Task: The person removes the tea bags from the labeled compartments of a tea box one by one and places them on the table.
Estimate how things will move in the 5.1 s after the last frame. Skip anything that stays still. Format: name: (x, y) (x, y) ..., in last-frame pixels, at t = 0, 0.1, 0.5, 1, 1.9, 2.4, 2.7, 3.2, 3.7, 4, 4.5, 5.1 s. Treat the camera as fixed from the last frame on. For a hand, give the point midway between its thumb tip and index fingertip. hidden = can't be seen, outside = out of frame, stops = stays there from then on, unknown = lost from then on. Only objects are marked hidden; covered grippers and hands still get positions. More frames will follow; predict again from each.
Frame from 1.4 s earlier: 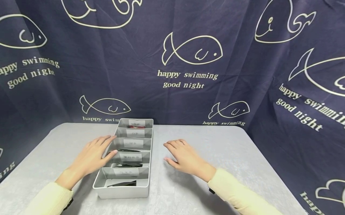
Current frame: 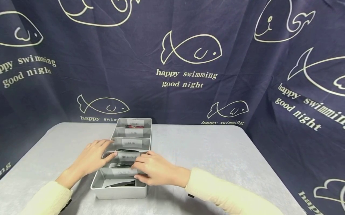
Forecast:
black tea bag with yellow label: (122, 185) (122, 185) (122, 185) (122, 185) (120, 183) (120, 181) (121, 179) (124, 168) (137, 153) (148, 146) (165, 137) (171, 137)
right hand: (136, 174) (136, 176) (134, 182) (136, 184) (132, 180) (132, 175) (133, 170) (138, 159) (151, 144) (163, 139) (178, 133) (184, 133)

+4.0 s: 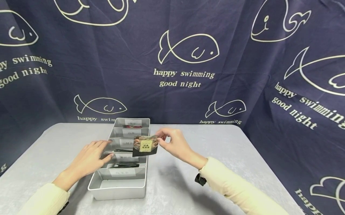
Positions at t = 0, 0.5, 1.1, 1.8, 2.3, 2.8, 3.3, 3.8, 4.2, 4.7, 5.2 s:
black tea bag with yellow label: (146, 146) (162, 137) (169, 137) stops
right hand: (160, 139) (176, 132) (181, 133) (179, 133) (178, 130) (180, 130) (178, 132) (173, 134) (166, 139) (154, 148) (141, 157)

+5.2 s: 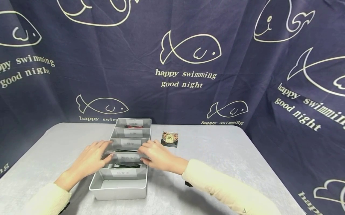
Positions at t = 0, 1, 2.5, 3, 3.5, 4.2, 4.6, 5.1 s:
black tea bag with green label: (128, 166) (127, 165) (125, 160) (127, 158) (129, 153) (146, 138) (162, 132) (180, 133)
right hand: (143, 158) (137, 164) (137, 157) (139, 152) (142, 145) (159, 132) (175, 126) (193, 128)

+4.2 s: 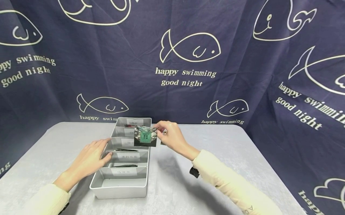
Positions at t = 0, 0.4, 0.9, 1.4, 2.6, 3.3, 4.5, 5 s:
black tea bag with green label: (146, 136) (161, 130) (179, 131) (188, 135) (187, 136) stops
right hand: (159, 130) (175, 125) (193, 126) (201, 130) (200, 131) (190, 131) (150, 150) (136, 161)

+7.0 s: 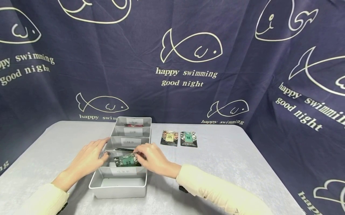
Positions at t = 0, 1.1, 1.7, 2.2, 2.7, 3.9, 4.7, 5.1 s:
black tea bag with green label: (127, 161) (147, 139) (173, 138) (195, 138) (207, 138) stops
right hand: (137, 155) (158, 133) (184, 133) (206, 133) (218, 133) (218, 132) (215, 130) (206, 130)

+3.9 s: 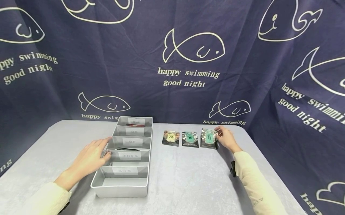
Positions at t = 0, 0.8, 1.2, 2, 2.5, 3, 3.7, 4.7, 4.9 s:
right hand: (219, 133) (217, 130) (208, 130) (179, 139) (162, 143) (151, 147) (142, 151) (139, 153) (139, 152)

